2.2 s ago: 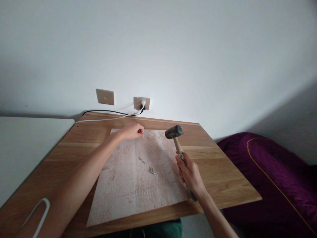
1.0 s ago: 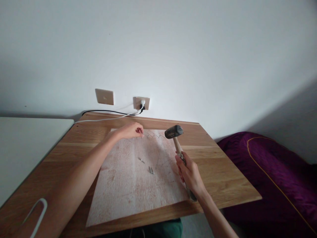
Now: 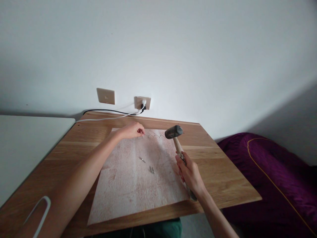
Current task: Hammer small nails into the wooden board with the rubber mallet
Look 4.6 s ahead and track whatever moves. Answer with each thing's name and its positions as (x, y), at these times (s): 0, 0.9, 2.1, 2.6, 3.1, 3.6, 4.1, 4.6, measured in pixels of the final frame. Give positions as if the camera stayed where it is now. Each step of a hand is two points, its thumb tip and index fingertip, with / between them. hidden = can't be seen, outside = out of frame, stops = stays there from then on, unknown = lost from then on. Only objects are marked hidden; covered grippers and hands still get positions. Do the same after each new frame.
rubber mallet with wooden handle: (179, 151) (179, 150) (177, 150) (158, 147) (163, 148) (163, 147) (164, 147) (159, 142)
small metal nail: (144, 135) (143, 135) (144, 135) (139, 133) (144, 135) (144, 135) (144, 135) (141, 129)
left hand: (142, 135)/(144, 136) (144, 137)/(142, 136) (143, 136)/(143, 136) (136, 134)/(138, 135) (143, 136)/(142, 138) (143, 135)/(143, 136) (142, 135)/(143, 137) (139, 130)/(140, 129)
right hand: (176, 155)/(174, 155) (176, 155)/(174, 155) (173, 155)/(172, 155) (156, 152)/(157, 156) (162, 152)/(161, 154) (161, 151)/(162, 154) (162, 151)/(161, 153) (157, 147)/(156, 148)

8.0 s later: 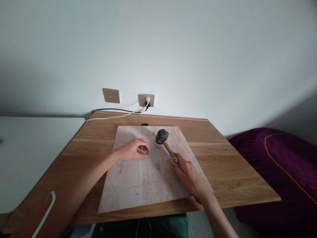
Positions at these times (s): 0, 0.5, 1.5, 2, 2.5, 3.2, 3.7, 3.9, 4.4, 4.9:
rubber mallet with wooden handle: (173, 156) (174, 156) (174, 156) (174, 157) (174, 157) (173, 156) (175, 156) (181, 157) stops
pale square wooden board: (152, 163) (152, 163) (152, 163) (152, 163) (152, 163) (152, 163) (152, 163) (160, 163) stops
small metal nail: (148, 155) (149, 152) (149, 145) (149, 145) (150, 142) (138, 130) (143, 132) (148, 133) stops
left hand: (146, 156)/(148, 154) (149, 153)/(149, 154) (148, 146)/(149, 147) (148, 147)/(149, 148) (149, 143)/(151, 144) (139, 131)/(140, 132) (143, 132)/(144, 133) (148, 133)/(149, 134) stops
right hand: (172, 160)/(169, 158) (172, 160)/(169, 157) (172, 160)/(169, 159) (172, 160)/(170, 160) (172, 160)/(170, 159) (172, 159)/(171, 156) (174, 160)/(172, 156) (180, 162)/(178, 159) stops

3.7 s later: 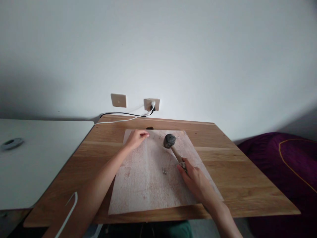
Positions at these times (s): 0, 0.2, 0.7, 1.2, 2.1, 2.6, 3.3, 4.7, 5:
rubber mallet with wooden handle: (180, 160) (187, 162) stops
pale square wooden board: (159, 166) (165, 167) stops
small metal nail: (149, 136) (153, 137) (155, 136) stops
left hand: (149, 135)/(149, 136) (153, 136)/(154, 137) (155, 135)/(156, 136) (156, 136)/(156, 137) stops
right hand: (180, 164)/(178, 160) (186, 167)/(184, 163) stops

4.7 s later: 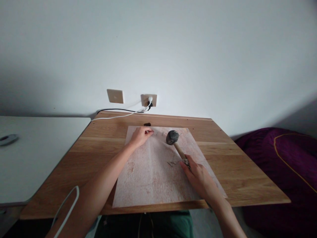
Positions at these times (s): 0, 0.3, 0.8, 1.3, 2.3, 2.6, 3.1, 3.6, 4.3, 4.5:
rubber mallet with wooden handle: (184, 157) (183, 158) (184, 157) (184, 157) (183, 157) (184, 158) (183, 157) (173, 146) stops
right hand: (182, 162)/(180, 157) (182, 162)/(181, 157) (182, 162)/(181, 156) (182, 162)/(181, 157) (182, 162)/(181, 157) (182, 162)/(181, 157) (182, 162)/(181, 157) (171, 150)/(171, 152) (171, 148)/(171, 150) (171, 148)/(171, 150)

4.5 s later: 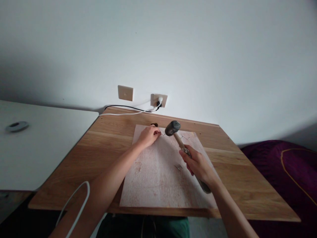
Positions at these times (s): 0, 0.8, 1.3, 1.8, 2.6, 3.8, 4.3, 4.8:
rubber mallet with wooden handle: (183, 148) (180, 147) (175, 146) (178, 145) (179, 146) (202, 167) (196, 167) (195, 168)
small metal nail: hidden hidden hidden hidden hidden (183, 165) (154, 132) (156, 133)
left hand: (159, 133)/(160, 135) (160, 134)/(160, 134) (161, 136)/(159, 131) (161, 134)/(160, 135) (166, 141)/(160, 124) (176, 163)/(179, 166) (154, 131)/(156, 130) (156, 133)/(157, 134)
right hand: (180, 151)/(180, 154) (177, 150)/(175, 151) (173, 149)/(173, 151) (176, 149)/(175, 150) (176, 149)/(175, 150) (198, 168)/(197, 174) (194, 169)/(192, 171) (193, 170)/(191, 170)

